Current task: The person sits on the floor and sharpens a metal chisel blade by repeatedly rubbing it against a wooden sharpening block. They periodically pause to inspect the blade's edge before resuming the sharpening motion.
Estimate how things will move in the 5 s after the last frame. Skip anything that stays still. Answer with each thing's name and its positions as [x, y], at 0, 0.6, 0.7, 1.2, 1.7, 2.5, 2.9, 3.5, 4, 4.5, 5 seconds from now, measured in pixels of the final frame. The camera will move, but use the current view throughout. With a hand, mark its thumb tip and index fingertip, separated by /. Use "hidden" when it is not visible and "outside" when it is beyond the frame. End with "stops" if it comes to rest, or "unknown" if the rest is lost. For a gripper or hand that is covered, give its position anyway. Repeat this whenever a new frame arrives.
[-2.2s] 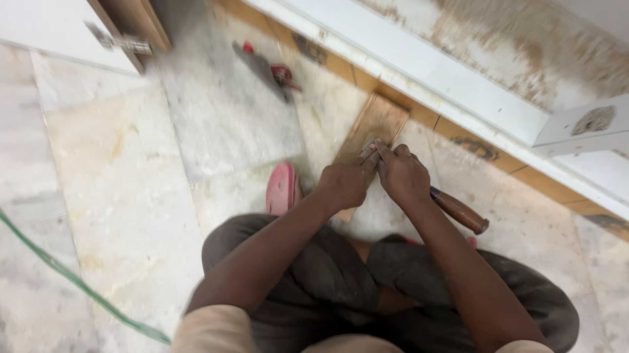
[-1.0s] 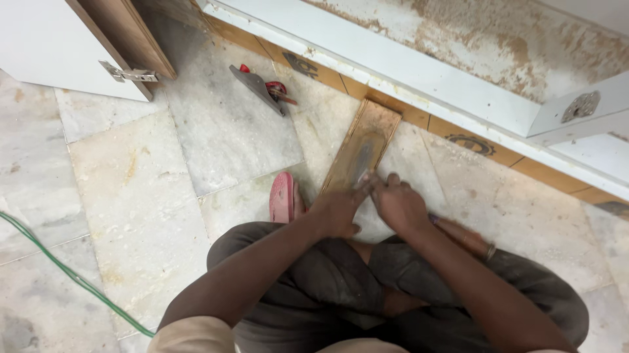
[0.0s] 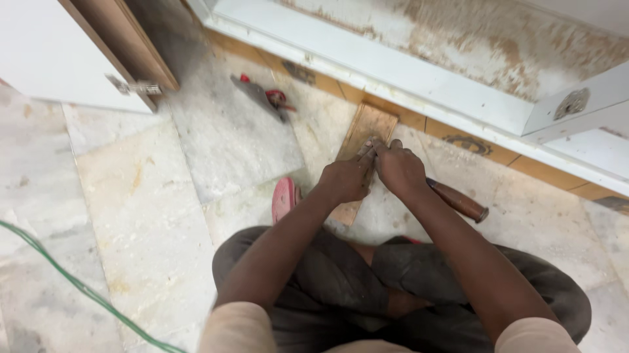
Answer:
wide metal chisel with wooden handle: [432, 185] [437, 206] [434, 217] [436, 203] [435, 185] [433, 222] [435, 221] [433, 184] [434, 176] [435, 171] [439, 174]
left hand: [363, 199]/[368, 155] [363, 215]/[370, 166] [360, 220]/[374, 171] [358, 213]/[368, 164] [360, 201]/[369, 158] [358, 228]/[371, 176] [355, 223]/[371, 176] [357, 194]/[367, 159] [358, 188]/[370, 147] [357, 176]/[367, 150] [354, 196]/[367, 159]
right hand: [379, 162]/[376, 146] [376, 177]/[374, 164] [375, 185]/[373, 167] [376, 178]/[372, 159] [379, 167]/[378, 157] [372, 193]/[370, 176] [374, 190]/[373, 172] [378, 162]/[377, 145] [377, 155]/[377, 139] [375, 155]/[375, 138] [373, 167]/[374, 152]

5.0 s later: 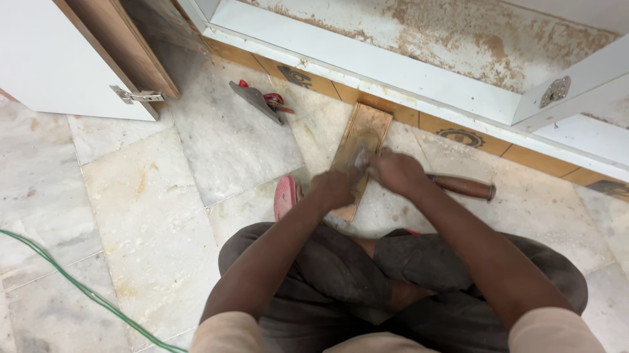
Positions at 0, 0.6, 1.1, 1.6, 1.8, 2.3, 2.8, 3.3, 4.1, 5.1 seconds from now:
wide metal chisel with wooden handle: [433, 179] [434, 212] [430, 209] [434, 188] [432, 190] [432, 208] [451, 176] [416, 197] [411, 200] [408, 199]
left hand: [353, 205]/[364, 168] [350, 216]/[363, 177] [351, 210]/[363, 176] [352, 210]/[359, 180] [359, 215]/[357, 181] [355, 212]/[363, 168] [382, 167]/[370, 141] [385, 175]/[381, 179] [384, 178]/[387, 185] [383, 177]/[375, 188]
right hand: [370, 176]/[370, 161] [366, 186]/[367, 167] [370, 183]/[372, 163] [371, 185]/[368, 167] [368, 182]/[371, 171] [369, 184]/[367, 167] [420, 129]/[417, 131] [428, 159]/[399, 172] [426, 168]/[402, 183] [417, 181]/[397, 192]

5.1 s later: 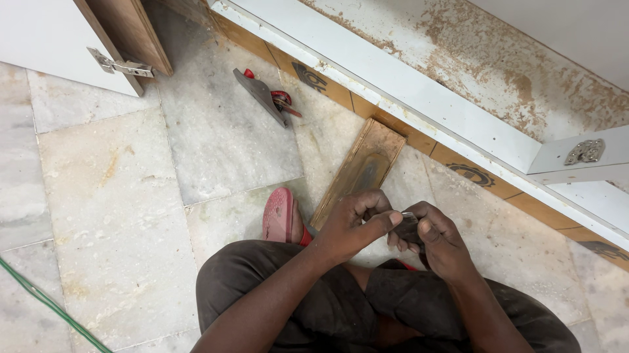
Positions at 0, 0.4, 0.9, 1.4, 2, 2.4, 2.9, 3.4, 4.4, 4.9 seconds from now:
wide metal chisel with wooden handle: [417, 242] [411, 236] [450, 224] [436, 223] [435, 212] [433, 215] [435, 207] [429, 207] [423, 238] [426, 222]
left hand: [398, 218]/[386, 227] [398, 219]/[380, 226] [364, 203]/[349, 189] [366, 230]/[366, 185] [355, 221]/[366, 180] [353, 213]/[368, 179] [359, 213]/[369, 180] [358, 211]/[370, 178] [344, 220]/[361, 194] [347, 206]/[355, 190]
right hand: [427, 221]/[401, 226] [417, 224]/[397, 226] [381, 202]/[383, 182] [373, 199]/[373, 183] [374, 190]/[376, 177] [374, 190]/[377, 175] [377, 190]/[379, 177] [383, 186]/[382, 179] [374, 199]/[372, 187] [379, 194]/[381, 189]

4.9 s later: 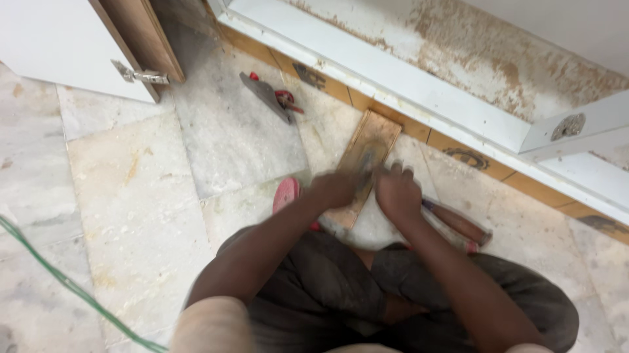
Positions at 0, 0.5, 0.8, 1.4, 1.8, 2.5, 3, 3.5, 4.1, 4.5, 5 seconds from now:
wide metal chisel with wooden handle: [429, 205] [433, 190] [429, 215] [435, 173] [419, 193] [438, 213] [443, 197] [448, 208] [445, 222] [449, 229] [449, 212]
left hand: [352, 196]/[360, 180] [351, 200]/[367, 173] [350, 209]/[364, 181] [363, 165]/[371, 145] [367, 220]/[361, 196] [371, 235]/[369, 192] [380, 216]/[377, 170] [379, 227]/[381, 179] [374, 237]/[379, 186] [373, 232]/[380, 188] [373, 232]/[380, 185]
right hand: [382, 180]/[383, 177] [382, 175]/[381, 169] [376, 187]/[376, 177] [395, 149]/[394, 143] [403, 162]/[398, 171] [381, 204]/[378, 182] [389, 185]/[384, 166] [391, 192]/[385, 174] [387, 204]/[380, 183] [388, 208]/[381, 188] [387, 202]/[383, 186]

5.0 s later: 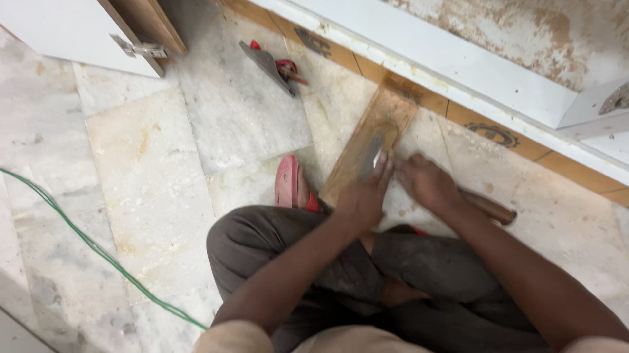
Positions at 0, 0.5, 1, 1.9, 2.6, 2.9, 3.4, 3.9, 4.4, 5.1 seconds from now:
wide metal chisel with wooden handle: [462, 193] [458, 179] [452, 183] [436, 179] [443, 182] [386, 174] [446, 195] [448, 185] [445, 189] [445, 194]
left hand: [377, 209]/[388, 160] [387, 203]/[389, 150] [382, 202]/[384, 149] [377, 203]/[377, 147] [370, 210]/[374, 155] [368, 212]/[374, 157] [367, 210]/[376, 155] [370, 212]/[379, 154] [366, 212]/[374, 166] [363, 208]/[373, 161]
right hand: [395, 179]/[392, 162] [401, 165]/[399, 144] [396, 167]/[393, 144] [389, 164]/[385, 140] [386, 169]/[379, 143] [385, 179]/[379, 150] [382, 178]/[374, 151] [389, 171]/[382, 146] [387, 178]/[379, 150] [383, 180]/[374, 152]

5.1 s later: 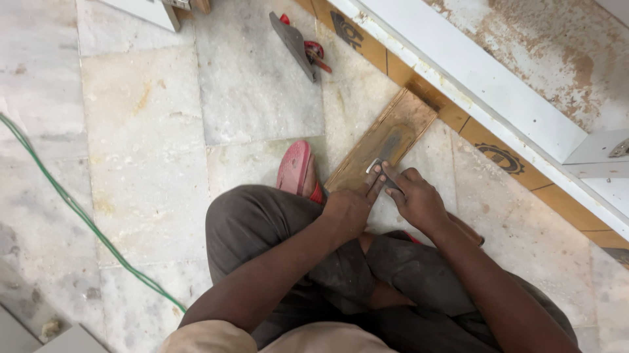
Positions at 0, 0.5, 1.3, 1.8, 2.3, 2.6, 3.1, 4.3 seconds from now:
wide metal chisel with wooden handle: [448, 216] [450, 217] [452, 217] [450, 220] [448, 216] [453, 218] [403, 181] [428, 193]
left hand: [364, 216]/[382, 171] [365, 227]/[384, 177] [368, 223]/[389, 173] [368, 227]/[386, 177] [373, 226]/[385, 174] [380, 219]/[394, 167] [376, 214]/[390, 163] [406, 194]/[405, 190]
right hand: [388, 191]/[385, 162] [390, 191]/[386, 166] [394, 190]/[390, 162] [392, 193]/[388, 164] [393, 192]/[389, 164] [396, 185]/[395, 161] [394, 182]/[394, 153] [421, 181]/[421, 162]

